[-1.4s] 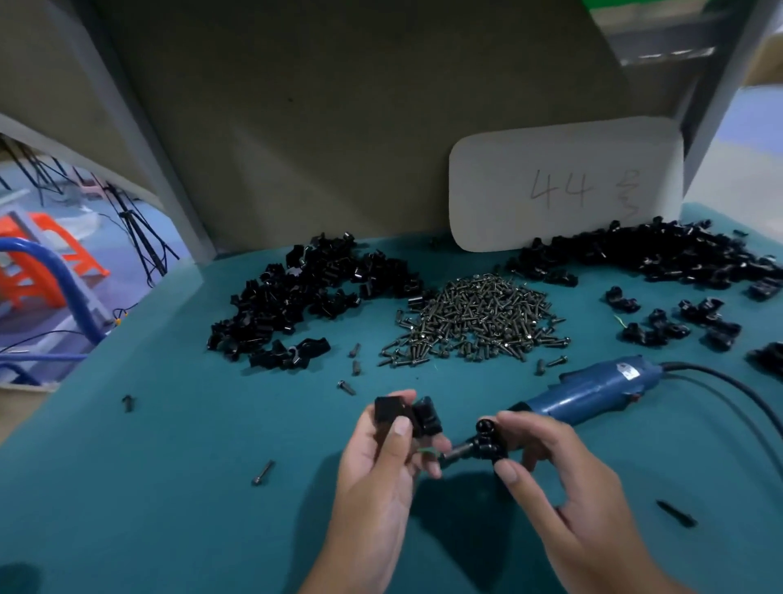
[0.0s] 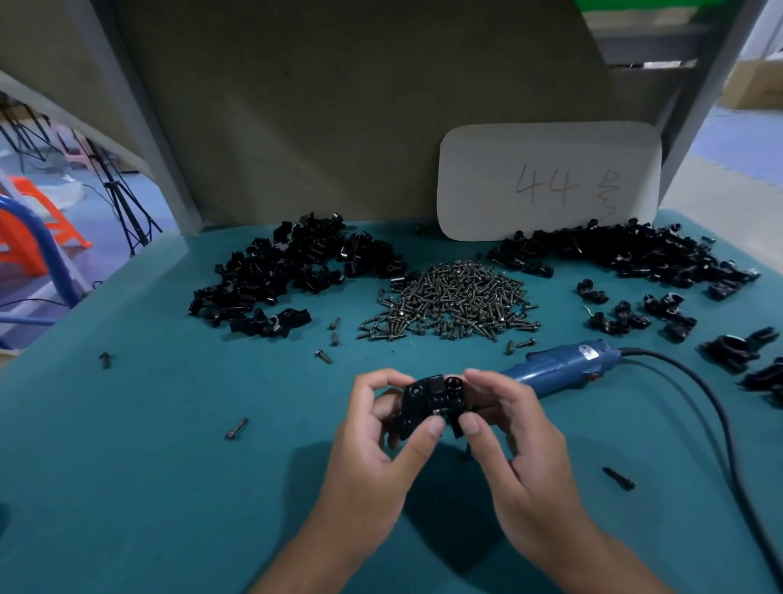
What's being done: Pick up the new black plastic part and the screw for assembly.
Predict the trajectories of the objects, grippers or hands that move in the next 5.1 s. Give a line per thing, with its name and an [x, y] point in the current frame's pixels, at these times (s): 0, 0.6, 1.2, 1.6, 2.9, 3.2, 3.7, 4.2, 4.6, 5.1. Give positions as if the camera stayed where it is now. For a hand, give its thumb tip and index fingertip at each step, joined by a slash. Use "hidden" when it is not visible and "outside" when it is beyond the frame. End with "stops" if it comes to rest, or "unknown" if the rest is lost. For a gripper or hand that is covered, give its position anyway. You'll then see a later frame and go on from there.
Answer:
black plastic clamp body: [418, 404] [401, 419] [408, 418] [408, 419] [390, 408] [389, 407] [390, 410] [398, 414] stops
black plastic clamp cap: [454, 402] [441, 414] [443, 402] [441, 403] [415, 393] [414, 392] [418, 393] [427, 398] stops
dark metal screw: hidden hidden hidden hidden hidden hidden [457, 388] [447, 399] stops
left hand: [441, 422]/[415, 386] [429, 416]/[430, 392] [434, 413]/[441, 380] [439, 411]/[439, 387] [415, 407]/[416, 375] [413, 401]/[412, 378] [414, 401]/[410, 378] [424, 407]/[418, 383] [428, 410]/[423, 385] [429, 406]/[429, 383]
right hand: [467, 417]/[465, 376] [455, 422]/[457, 378] [458, 410]/[452, 376] [457, 415]/[452, 379] [472, 322]/[473, 315] [477, 303]/[479, 304] [460, 392]/[459, 383] [455, 406]/[458, 392] [456, 404]/[459, 395] [451, 409]/[459, 402]

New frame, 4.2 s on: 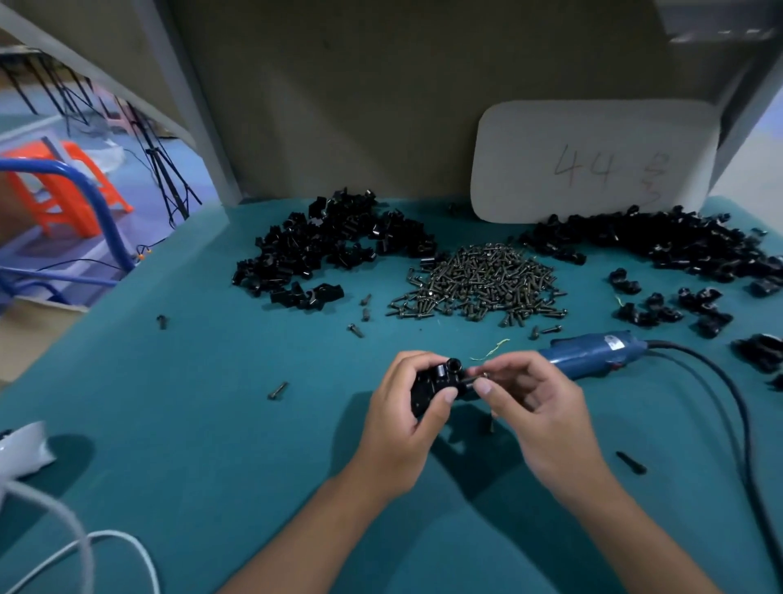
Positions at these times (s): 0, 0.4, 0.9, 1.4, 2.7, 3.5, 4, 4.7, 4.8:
black plastic clamp body: [426, 388] [430, 391] [430, 392] [437, 395] [443, 396] [449, 403] [405, 361] [413, 370] [414, 370]
black plastic clamp cap: [454, 376] [458, 379] [457, 378] [464, 383] [472, 388] [478, 393] [424, 346] [436, 357] [437, 356]
dark metal screw: [472, 378] [475, 380] [472, 382] [476, 388] [487, 390] [439, 355] [414, 336] [427, 342] [427, 341]
left hand: [450, 384]/[446, 362] [454, 387]/[451, 364] [456, 383]/[457, 363] [460, 395]/[459, 372] [468, 398]/[464, 377] [475, 405]/[476, 384] [431, 370]/[422, 346] [448, 379]/[434, 353] [440, 384]/[436, 356]
right hand: [480, 386]/[483, 373] [481, 383]/[484, 375] [476, 387]/[484, 382] [472, 391]/[478, 390] [488, 397]/[488, 405] [495, 388]/[513, 424] [497, 315]/[506, 314] [473, 365]/[472, 356] [474, 370]/[474, 363]

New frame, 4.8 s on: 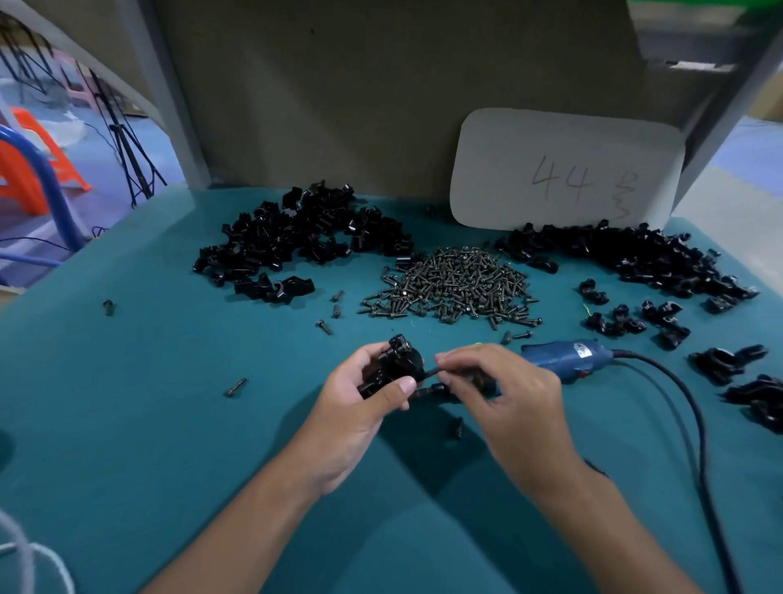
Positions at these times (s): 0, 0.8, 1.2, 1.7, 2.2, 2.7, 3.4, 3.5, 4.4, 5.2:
black plastic clamp body: [383, 370] [395, 375] [403, 385] [403, 398] [397, 391] stops
black plastic clamp cap: [409, 356] [417, 368] [421, 389] [418, 399] [424, 387] stops
dark metal screw: [399, 340] [410, 349] [416, 364] [419, 373] [421, 368] stops
dark metal screw: [431, 372] [436, 379] [435, 395] [432, 404] [432, 399] [436, 399] [442, 400] [442, 399] [441, 390] [437, 396]
left hand: [410, 386]/[407, 356] [413, 393]/[412, 354] [418, 400]/[435, 386] [419, 404]/[436, 399] [418, 404]/[426, 378] [420, 401]/[423, 370] [420, 403]/[423, 372] [421, 403]/[424, 372] [424, 411]/[423, 373] [420, 405]/[417, 364]
right hand: [445, 372]/[446, 365] [455, 373]/[449, 375] [448, 389]/[448, 391] [437, 405]/[443, 392] [429, 394]/[444, 401] [439, 386]/[447, 404] [448, 402]/[460, 414] [445, 398]/[462, 414] [449, 395]/[462, 419] [439, 398]/[452, 404]

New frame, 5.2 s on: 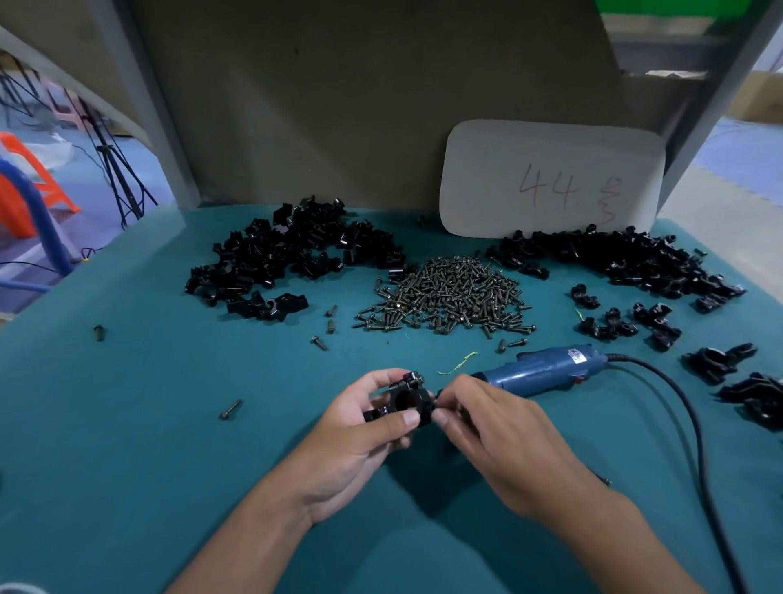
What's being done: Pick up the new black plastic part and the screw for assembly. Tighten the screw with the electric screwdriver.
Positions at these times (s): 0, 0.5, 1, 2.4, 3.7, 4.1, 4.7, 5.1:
black plastic clamp body: [393, 403] [397, 406] [375, 382] [399, 404] [408, 425] [408, 417] [406, 413] [389, 397]
black plastic clamp cap: [422, 398] [425, 402] [401, 374] [425, 397] [436, 421] [436, 415] [435, 412] [415, 395]
dark metal screw: [414, 377] [418, 382] [390, 357] [417, 380] [429, 400] [430, 395] [429, 391] [411, 374]
dark metal screw: [434, 410] [425, 396] [416, 384] [440, 412] [445, 436] [444, 431] [445, 428] [426, 408]
blue electric screwdriver: [527, 374] [527, 374] [517, 380] [603, 353] [609, 364] [607, 359] [611, 358] [593, 370]
left hand: [418, 420]/[413, 378] [422, 429]/[417, 385] [399, 398]/[389, 358] [424, 420]/[416, 383] [431, 441]/[439, 420] [427, 427]/[440, 412] [426, 424]/[442, 407] [409, 406]/[424, 395]
right hand: [436, 412]/[450, 418] [442, 410]/[456, 431] [529, 352]/[542, 392] [597, 308]/[609, 303] [626, 302]/[646, 284] [622, 304]/[642, 291] [629, 305]/[638, 300] [597, 329]/[597, 329]

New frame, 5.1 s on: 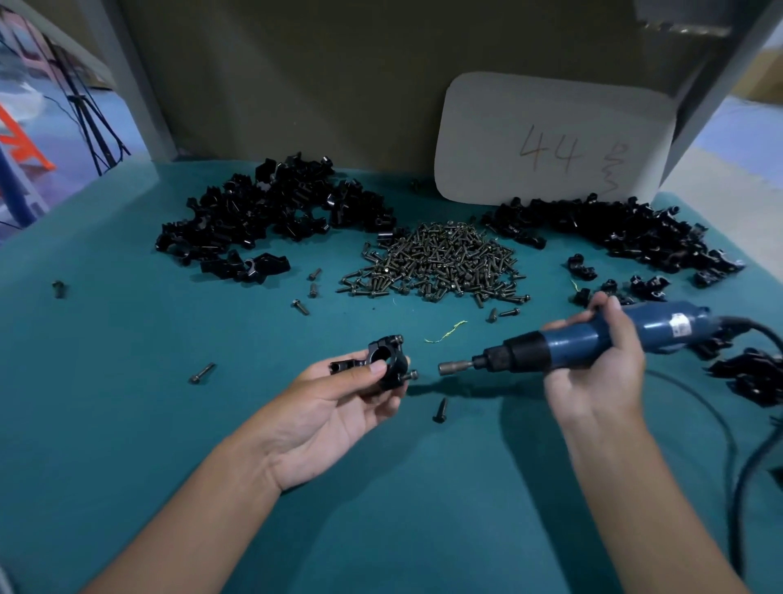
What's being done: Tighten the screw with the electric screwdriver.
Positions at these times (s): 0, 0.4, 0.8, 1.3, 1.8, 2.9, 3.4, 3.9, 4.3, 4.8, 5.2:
dark metal screw: [395, 339] [390, 336] [392, 336] [384, 326] [380, 328] [393, 340] [393, 338] [391, 336] [392, 339] [395, 340] [399, 341]
dark metal screw: [410, 375] [412, 368] [410, 371] [409, 352] [407, 356] [418, 367] stops
blue electric screwdriver: [587, 340] [572, 341] [574, 342] [565, 337] [539, 335] [546, 344] stops
left hand: [391, 373]/[408, 362] [390, 370]/[395, 355] [390, 377]/[401, 358] [392, 371]/[404, 360] [385, 375]/[391, 352] [395, 381]/[392, 354] [399, 386]/[387, 352] stops
right hand: [595, 298]/[595, 298] [580, 298]/[577, 300] [584, 299]/[581, 301] [573, 293]/[572, 298] [548, 299]/[542, 328] [422, 364]/[425, 373] [421, 375]/[417, 369] [426, 369]/[420, 364] [423, 369]/[419, 371] [420, 374]/[420, 375] [423, 373]/[427, 377]

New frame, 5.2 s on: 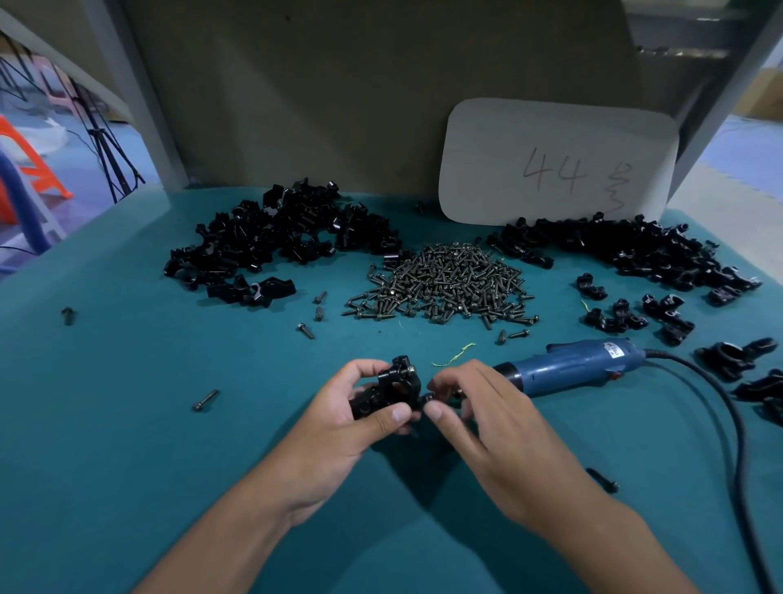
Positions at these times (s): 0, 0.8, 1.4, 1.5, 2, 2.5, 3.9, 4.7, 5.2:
black plastic clamp body: [380, 392] [381, 393] [386, 397] [383, 395] [392, 407] [387, 401] stops
black plastic clamp cap: [409, 381] [411, 381] [417, 385] [415, 381] [423, 391] [420, 389] [419, 394] [413, 387] [419, 385]
dark metal screw: [406, 366] [411, 370] [418, 374] [415, 369] [423, 380] [432, 393] [431, 396] [427, 393] [433, 391]
left hand: [407, 415]/[398, 376] [413, 415]/[397, 376] [419, 418]/[403, 380] [421, 415]/[401, 375] [425, 425]/[411, 385] [418, 400]/[421, 382] [424, 422]/[416, 375] [420, 412]/[412, 373] [416, 409]/[407, 375]
right hand: [431, 400]/[436, 403] [430, 405]/[439, 410] [442, 393]/[459, 421] [444, 392]/[452, 403] [442, 385]/[447, 393] [425, 399]/[434, 395] [433, 401]/[435, 389] [429, 402]/[429, 391] [428, 397]/[436, 386]

